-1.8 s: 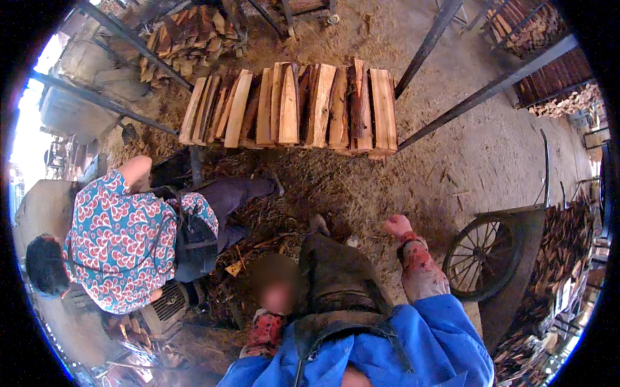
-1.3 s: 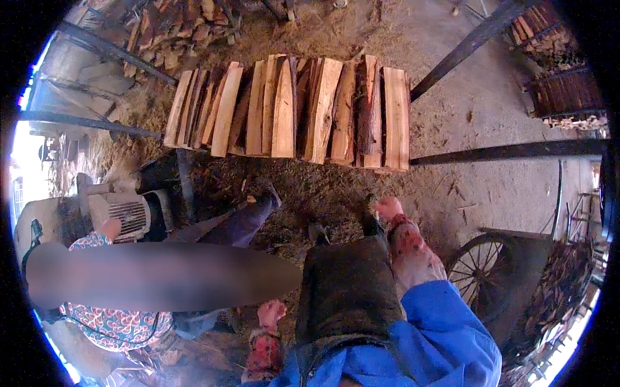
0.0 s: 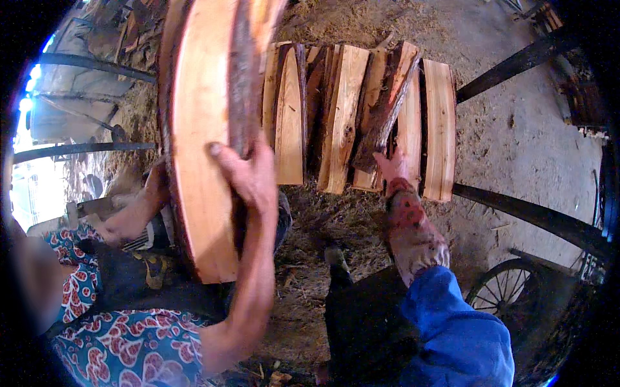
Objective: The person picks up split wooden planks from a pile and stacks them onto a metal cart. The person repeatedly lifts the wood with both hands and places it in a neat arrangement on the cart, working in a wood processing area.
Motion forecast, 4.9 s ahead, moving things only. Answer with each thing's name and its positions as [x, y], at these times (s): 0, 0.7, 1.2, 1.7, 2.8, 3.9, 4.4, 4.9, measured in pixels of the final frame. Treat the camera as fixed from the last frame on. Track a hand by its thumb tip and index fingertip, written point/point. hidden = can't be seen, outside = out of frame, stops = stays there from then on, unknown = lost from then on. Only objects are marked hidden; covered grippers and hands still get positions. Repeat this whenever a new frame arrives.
reddish bark-covered wood slab: [389, 111] [416, 156] [475, 330] hidden hidden hidden hidden hidden
left hand: [204, 149]/[223, 126] [262, 217]/[272, 202] [343, 306]/[338, 303] [366, 308]/[359, 308] [377, 325]/[371, 324] [307, 357]/[311, 360] [325, 374]/[329, 374] [316, 369]/[320, 368]
right hand: [374, 153]/[394, 149] [415, 193]/[417, 184] [450, 343]/[451, 339] [518, 378]/[520, 372] [492, 311]/[488, 311] [385, 332]/[390, 323] [362, 311]/[363, 306] [306, 319]/[309, 314]

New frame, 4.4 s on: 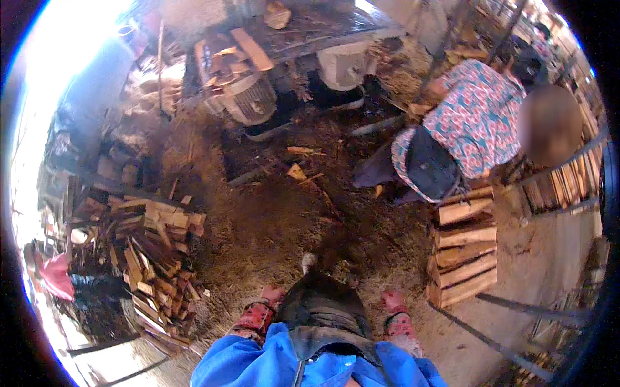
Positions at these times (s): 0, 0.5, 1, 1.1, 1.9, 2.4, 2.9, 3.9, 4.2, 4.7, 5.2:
bundle of bark-covered wood slabs: [221, 64] [221, 64] [221, 64] [221, 64] [221, 64] [221, 64] [221, 64] [228, 52] [223, 54] [216, 75] [221, 70]
left hand: [282, 287]/[280, 291] [267, 274]/[269, 278] [247, 238]/[251, 241] [248, 233]/[251, 236] [237, 177]/[241, 183] [204, 137]/[209, 140] [206, 90]/[218, 96] [212, 73]/[223, 80] [217, 73]/[225, 81] [203, 99]/[219, 104] [200, 83]/[215, 87]
right hand: [381, 294]/[380, 294] [367, 255]/[369, 256] [332, 202]/[334, 204] [326, 178]/[328, 181] [273, 51]/[275, 51] [251, 57]/[251, 39] [260, 30]/[268, 25] [249, 37]/[262, 30] [241, 41]/[250, 33] [240, 65]/[249, 56] [243, 71]/[254, 65]

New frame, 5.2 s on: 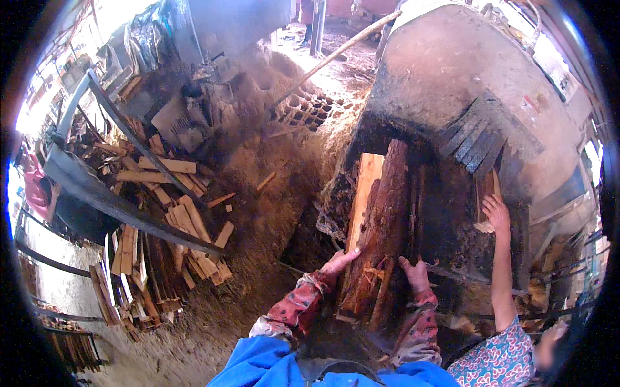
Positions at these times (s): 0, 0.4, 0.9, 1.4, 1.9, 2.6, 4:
bundle of bark-covered wood slabs: [380, 230] [363, 243] [341, 265] [334, 227] [278, 240] outside hidden
left hand: [355, 248]/[361, 251] [353, 272]/[354, 266] [338, 303]/[335, 292] [354, 302]/[336, 273] [353, 301]/[320, 282] outside unknown
right hand: [396, 258]/[407, 250] [384, 272]/[389, 259] [370, 292]/[372, 267] [389, 271]/[393, 236] [363, 243]/[347, 209] [284, 366]/[238, 360] unknown

